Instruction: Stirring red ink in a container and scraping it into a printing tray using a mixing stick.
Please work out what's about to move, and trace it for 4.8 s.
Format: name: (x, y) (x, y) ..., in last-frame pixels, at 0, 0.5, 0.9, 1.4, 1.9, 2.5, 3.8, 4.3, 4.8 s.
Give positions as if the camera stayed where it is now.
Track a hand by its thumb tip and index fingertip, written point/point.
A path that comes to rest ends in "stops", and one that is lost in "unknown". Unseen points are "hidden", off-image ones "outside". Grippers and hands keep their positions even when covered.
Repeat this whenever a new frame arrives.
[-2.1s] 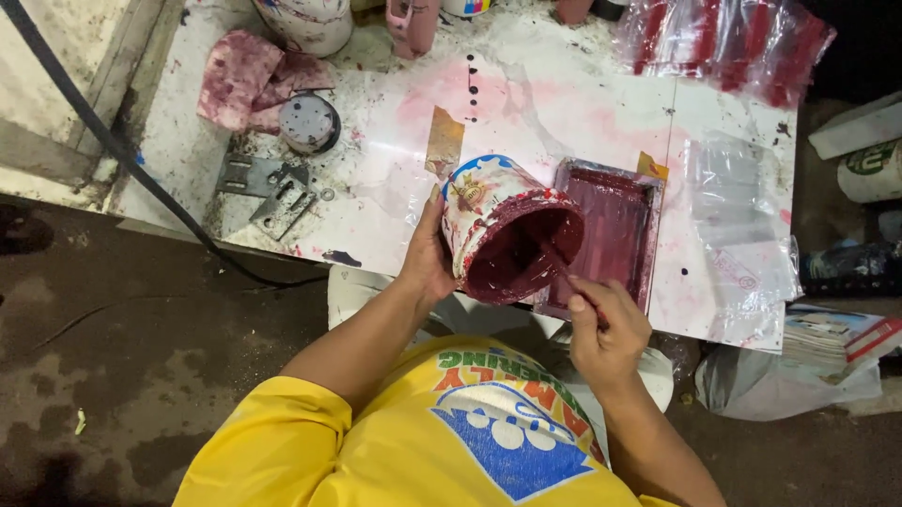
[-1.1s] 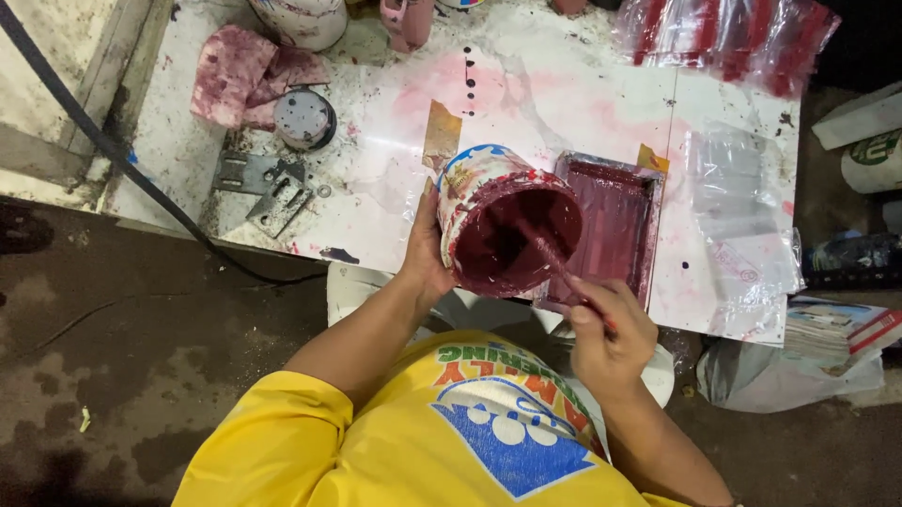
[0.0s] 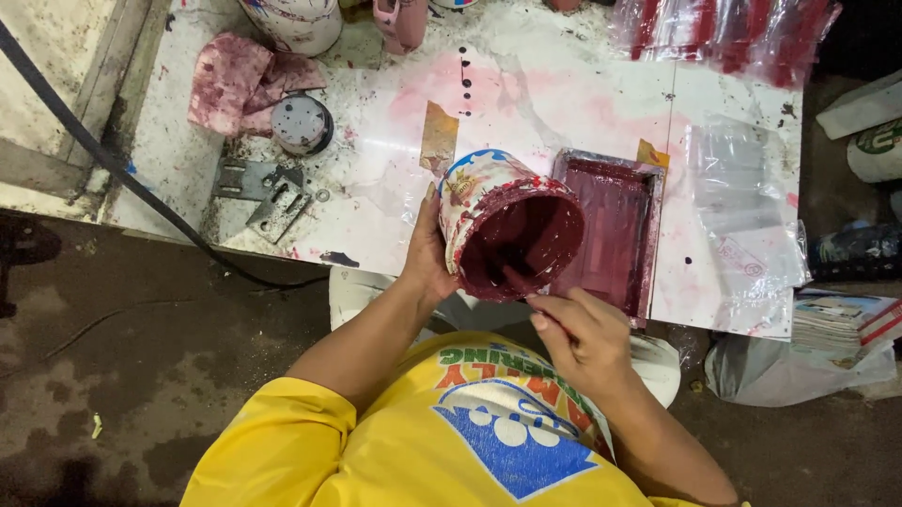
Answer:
ink-stained white tub with blue label: (509, 225) (511, 221) (508, 218) (507, 215) (507, 213) (493, 189) (448, 147) (351, 196) (389, 184)
ink-coated mixing stick: (533, 289) (543, 276) (540, 273) (550, 258) (587, 259) (559, 251) (502, 194) (420, 228) (446, 219)
tall pink mug: (400, 24) (400, 24) (400, 24) (400, 24) (400, 24) (400, 24) (400, 24) outside outside
left hand: (442, 191)/(479, 189) (440, 184)/(479, 186) (433, 181)/(476, 183) (430, 180)/(472, 181) (429, 177)/(474, 183) (414, 156)/(464, 154) (361, 120)/(422, 117) (260, 180)/(323, 165) (304, 165)/(361, 156)
right hand: (535, 313)/(529, 302) (567, 308)/(555, 294) (558, 290)/(550, 284) (595, 268)/(579, 267) (649, 283)/(633, 275) (648, 266)/(605, 213) (511, 136)/(503, 118) (398, 52)/(402, 41) (412, 33)/(409, 40)

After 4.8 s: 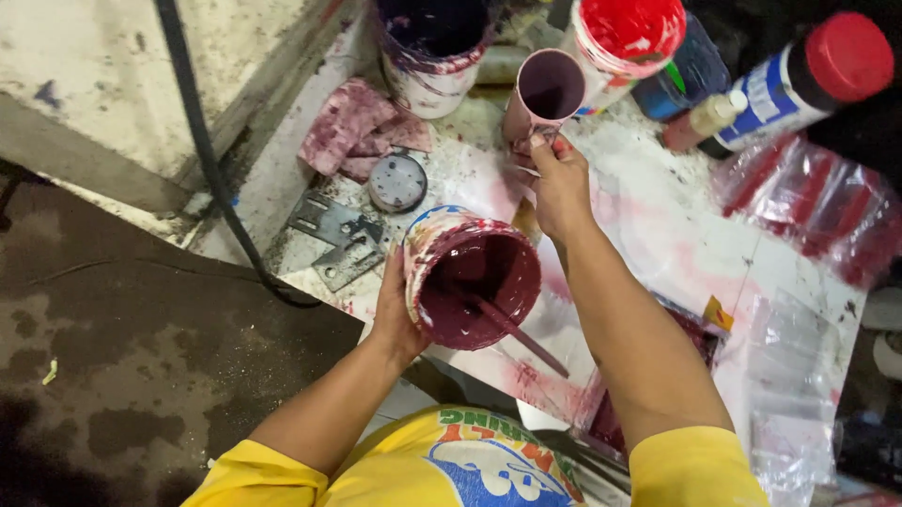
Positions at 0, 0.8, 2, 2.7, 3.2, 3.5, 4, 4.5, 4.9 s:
ink-stained white tub with blue label: (471, 279) (601, 339) (611, 350) (610, 350) (612, 349) (610, 349) (607, 347) stops
ink-coated mixing stick: (519, 332) (644, 407) (657, 424) (658, 429) (659, 427) (658, 425) (655, 424) (655, 423) (654, 415)
tall pink mug: (543, 104) (757, 326) (759, 357) (761, 362) (762, 364) (757, 360) (755, 362) (754, 361) (744, 352)
left hand: (397, 240)/(447, 238) (538, 293)/(573, 295) (538, 303)/(573, 304) (535, 304)/(572, 305) (536, 303)/(571, 307) (536, 303)/(570, 307) (534, 301)/(571, 308) stops
right hand: (533, 139)/(527, 144) (730, 377)/(724, 390) (717, 404)/(725, 406) (718, 409)/(727, 410) (719, 408)/(729, 410) (721, 408)/(727, 410) (715, 405)/(724, 407) (712, 403)/(721, 403) (717, 393)/(723, 406)

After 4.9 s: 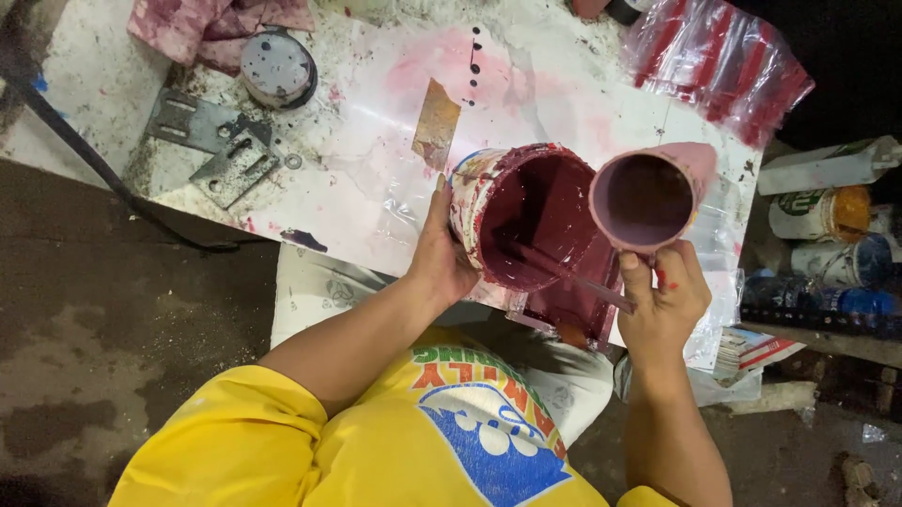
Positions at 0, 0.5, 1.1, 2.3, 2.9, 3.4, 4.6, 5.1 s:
ink-stained white tub with blue label: (526, 217) (480, 168) (431, 153) (521, 239) (528, 238) stops
ink-coated mixing stick: (575, 279) (539, 229) (497, 214) (577, 304) (557, 315) (570, 311) (550, 308) (582, 299)
tall pink mug: (651, 197) (605, 49) (562, 42) stops
left hand: (444, 177)/(489, 187) (387, 136)/(458, 139) (335, 123)/(412, 118) (451, 185)/(486, 188) (467, 183)/(499, 193) (471, 178)/(502, 188) (471, 181)/(505, 190) (467, 182)/(497, 187)
right hand: (631, 248)/(637, 262) (607, 101)/(603, 111) (611, 46)/(582, 59) (579, 351)/(587, 329) (564, 346)/(567, 333) (578, 329)/(574, 316) (556, 321)/(553, 313) (579, 327)/(580, 315)

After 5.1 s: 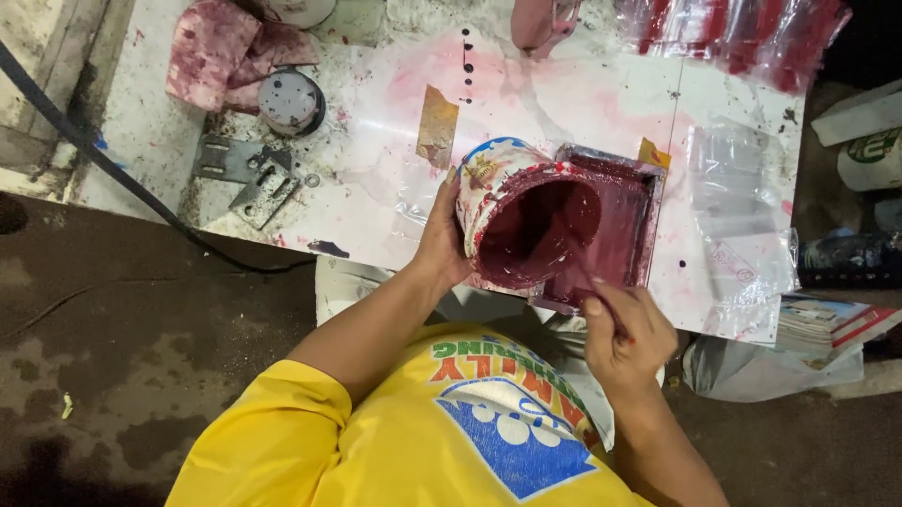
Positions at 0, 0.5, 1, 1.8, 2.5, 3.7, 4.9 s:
ink-coated mixing stick: (588, 270) (580, 284) (577, 288) (598, 272) (559, 287) (555, 288) (590, 263)
right hand: (587, 298)/(588, 287) (582, 307)/(581, 293) (590, 307)/(588, 299) (603, 311)/(605, 299) (576, 297)/(572, 290) (563, 300)/(559, 291) (589, 302)/(587, 292)

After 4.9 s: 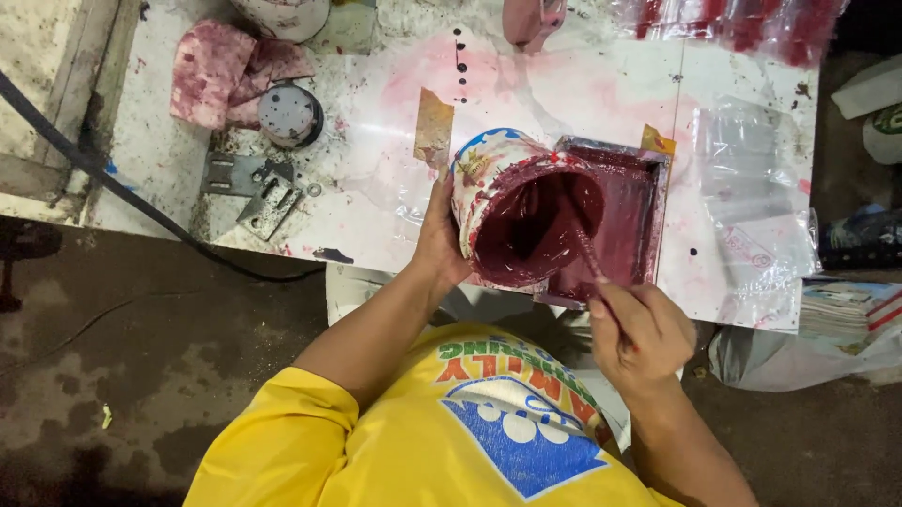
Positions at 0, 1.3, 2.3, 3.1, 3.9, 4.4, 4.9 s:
ink-coated mixing stick: (591, 258) (567, 285) (570, 275) (574, 274) (583, 263) (568, 265) (568, 284)
right hand: (591, 297)/(590, 287) (576, 292)/(570, 285) (588, 285)/(581, 278) (585, 291)/(578, 282) (587, 292)/(583, 280) (577, 292)/(568, 278) (582, 293)/(576, 285)

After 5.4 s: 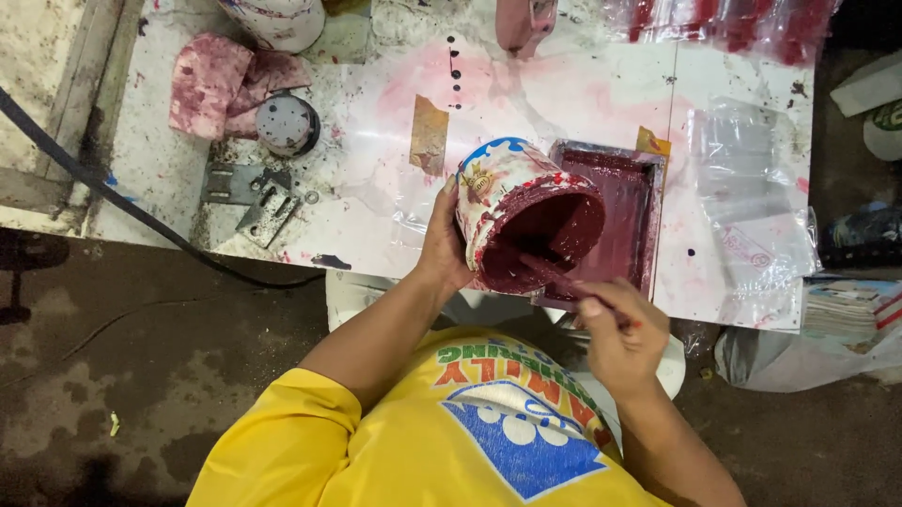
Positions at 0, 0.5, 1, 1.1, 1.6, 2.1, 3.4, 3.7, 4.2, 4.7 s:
ink-coated mixing stick: (567, 283) (568, 284) (570, 281) (580, 277) (576, 273) (573, 280) (571, 279) (578, 266) (570, 278) (587, 268)

